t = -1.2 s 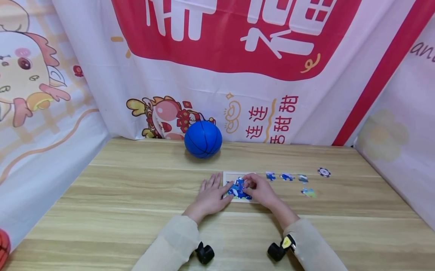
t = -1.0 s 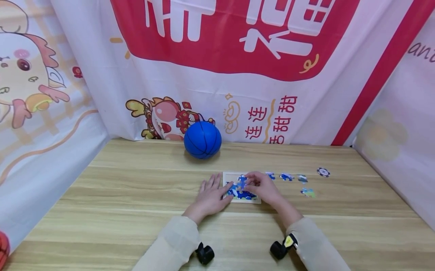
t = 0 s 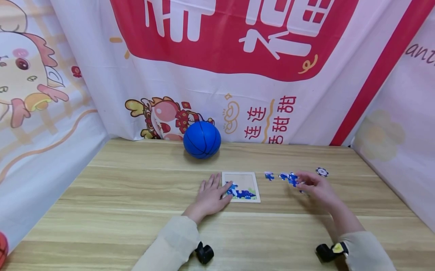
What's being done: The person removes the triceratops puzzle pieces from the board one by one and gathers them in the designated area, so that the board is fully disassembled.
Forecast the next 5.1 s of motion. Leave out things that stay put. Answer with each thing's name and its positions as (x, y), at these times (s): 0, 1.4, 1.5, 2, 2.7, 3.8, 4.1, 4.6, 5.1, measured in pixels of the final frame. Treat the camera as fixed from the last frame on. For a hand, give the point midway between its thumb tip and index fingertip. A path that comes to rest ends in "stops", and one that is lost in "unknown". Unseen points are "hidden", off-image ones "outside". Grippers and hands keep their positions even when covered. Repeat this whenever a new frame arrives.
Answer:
dark blue puzzle piece: (293, 180) (290, 189) stops
light blue puzzle piece: (233, 187) (233, 187) (233, 187) (233, 187) (233, 187) (231, 185) (231, 184) (239, 177) (269, 175)
right hand: (292, 179) (288, 186) (288, 186) (285, 178) (238, 181) (230, 185) (230, 185) (237, 177) (267, 174)

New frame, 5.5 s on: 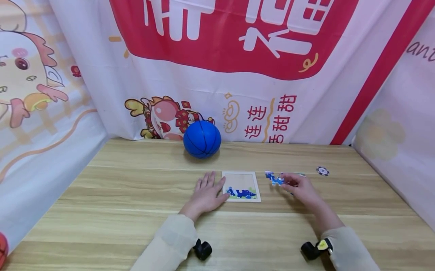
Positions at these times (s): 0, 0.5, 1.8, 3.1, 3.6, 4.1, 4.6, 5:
blue and green corner puzzle piece: (251, 193) (251, 193) (251, 193) (251, 193) (252, 193) (251, 192) (272, 185) (299, 189)
right hand: (276, 181) (274, 186) (267, 183) (249, 195) (250, 194) (250, 192) (270, 185) (298, 189)

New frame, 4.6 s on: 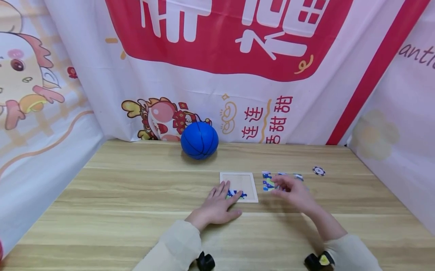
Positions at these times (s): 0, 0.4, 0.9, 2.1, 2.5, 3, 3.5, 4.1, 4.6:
blue and green corner puzzle piece: (269, 185) (295, 189) (316, 199) (312, 206) stops
right hand: (267, 185) (295, 189) (316, 200) (309, 205) (308, 196) (268, 184) (240, 191) (238, 195) (238, 194)

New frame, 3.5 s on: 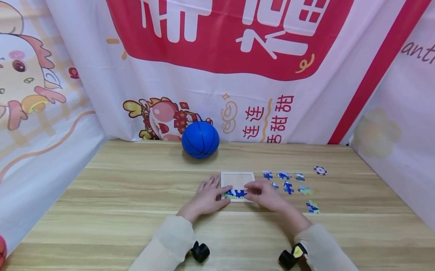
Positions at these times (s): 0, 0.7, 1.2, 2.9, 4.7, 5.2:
wide blue and white puzzle piece: (239, 193) (240, 194) (240, 193) (240, 193) (289, 186) (297, 203)
right hand: (241, 191) (239, 195) (239, 194) (239, 194) (287, 186) (297, 201)

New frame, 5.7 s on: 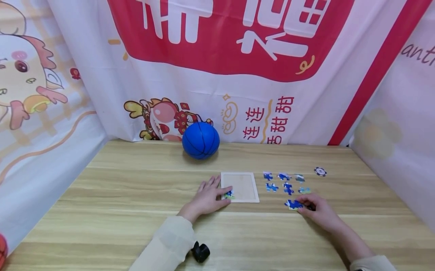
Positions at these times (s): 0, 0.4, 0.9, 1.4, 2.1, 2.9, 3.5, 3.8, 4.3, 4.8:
right hand: (293, 204) (293, 203) (293, 203) (292, 201) (245, 185) (229, 194) stops

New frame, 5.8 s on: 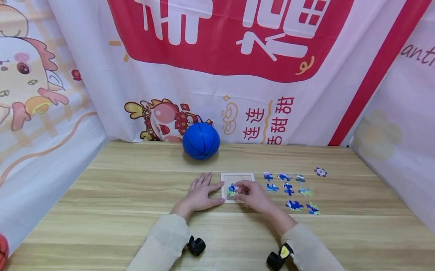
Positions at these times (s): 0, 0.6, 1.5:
blue and green corner puzzle piece: (232, 190) (275, 188) hidden
right hand: (232, 190) (273, 188) unknown

